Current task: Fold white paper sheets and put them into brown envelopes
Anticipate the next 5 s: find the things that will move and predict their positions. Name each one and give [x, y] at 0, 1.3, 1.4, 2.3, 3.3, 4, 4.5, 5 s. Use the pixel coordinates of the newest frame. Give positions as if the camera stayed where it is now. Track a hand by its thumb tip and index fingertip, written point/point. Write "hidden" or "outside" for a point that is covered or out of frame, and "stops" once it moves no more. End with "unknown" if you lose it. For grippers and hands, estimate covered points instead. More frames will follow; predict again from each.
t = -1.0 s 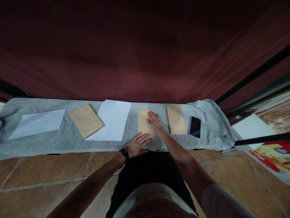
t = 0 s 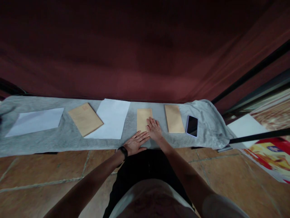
left hand: [146, 149]/[150, 138] [148, 128]/[147, 120] [149, 125]/[148, 117] [152, 122]/[155, 116] unknown
right hand: [147, 127]/[147, 120] [153, 134]/[153, 127] [153, 134]/[153, 127] [153, 134]/[153, 127] [154, 134]/[153, 127] [153, 143]/[151, 135] [155, 139]/[153, 134] [153, 133]/[152, 132]

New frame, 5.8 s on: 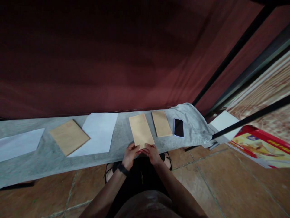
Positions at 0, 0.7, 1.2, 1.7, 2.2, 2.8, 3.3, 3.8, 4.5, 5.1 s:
brown envelope: [141, 130] [141, 135] [141, 133] [152, 127] [162, 123] [158, 123] [154, 123] [140, 130] stops
left hand: [140, 145]/[139, 144] [149, 130]/[149, 125] [147, 147]/[151, 140] [139, 147]/[137, 141] [138, 148]/[141, 145] [138, 150]/[142, 146] [138, 148]/[140, 142] [137, 149]/[142, 140] [140, 149]/[143, 143] [144, 154]/[146, 144]
right hand: [145, 144]/[145, 146] [146, 145]/[145, 148] [145, 144]/[144, 148] [153, 139]/[151, 144] [165, 134]/[164, 136] unknown

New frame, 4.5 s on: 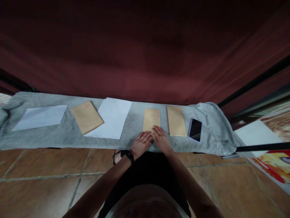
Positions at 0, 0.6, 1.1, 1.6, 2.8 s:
left hand: [150, 143]/[153, 137] [153, 149]/[156, 139] [153, 149]/[157, 140] [153, 149]/[156, 140] [159, 123]/[160, 116]
right hand: [153, 136]/[150, 130] [148, 122]/[147, 116] [148, 115]/[150, 109] [148, 125]/[149, 117] [152, 146]/[152, 136]

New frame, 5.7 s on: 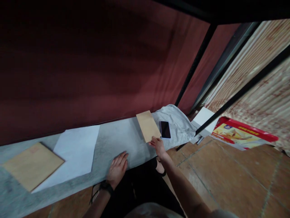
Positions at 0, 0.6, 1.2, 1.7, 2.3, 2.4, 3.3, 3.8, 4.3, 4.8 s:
white paper sheet: [73, 154] [73, 154] [74, 153] [77, 153] [120, 147] [120, 147] [122, 144] [123, 145] [121, 145] [121, 144]
left hand: [126, 162]/[129, 155] [125, 163]/[129, 156] [97, 162]/[87, 158] [91, 167]/[93, 164] [134, 158]/[136, 153] [136, 157]/[137, 154] [120, 145]/[119, 137] [114, 135]/[109, 130] [120, 144]/[118, 137] [122, 158]/[122, 149]

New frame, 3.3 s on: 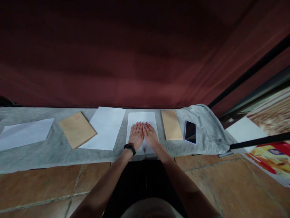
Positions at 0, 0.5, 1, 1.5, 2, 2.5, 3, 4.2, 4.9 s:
white paper sheet: [143, 132] [143, 132] [142, 132] [142, 132] [142, 134] [143, 133] [143, 134] [145, 137] [142, 139]
left hand: [142, 133]/[142, 125] [137, 122]/[133, 116] [142, 132]/[141, 125] [143, 147]/[143, 137] [137, 150]/[135, 140] [133, 158]/[138, 148] [131, 156]/[138, 148] [131, 145]/[131, 146] [129, 146]/[127, 138]
right hand: [145, 130]/[144, 125] [146, 119]/[148, 113] [145, 132]/[147, 124] [147, 144]/[148, 135] [154, 150]/[156, 140] [161, 148]/[157, 141] [164, 146]/[154, 140] [160, 143]/[159, 143] [159, 144]/[159, 137]

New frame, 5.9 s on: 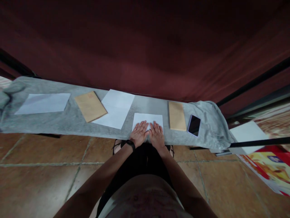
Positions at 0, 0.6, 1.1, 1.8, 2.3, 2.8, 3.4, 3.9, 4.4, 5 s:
left hand: [148, 133]/[149, 124] [149, 132]/[150, 124] [149, 125]/[148, 117] [147, 130]/[147, 121] [141, 130]/[139, 121] [145, 126]/[144, 118] [153, 124]/[153, 117] [149, 129]/[151, 121] stops
right hand: [151, 132]/[151, 124] [150, 125]/[150, 119] [152, 121]/[153, 115] [149, 128]/[150, 121] [158, 131]/[161, 124] [152, 131]/[154, 124] [154, 131]/[156, 124] [151, 126]/[152, 120] [153, 121]/[155, 115] [150, 129]/[152, 122]

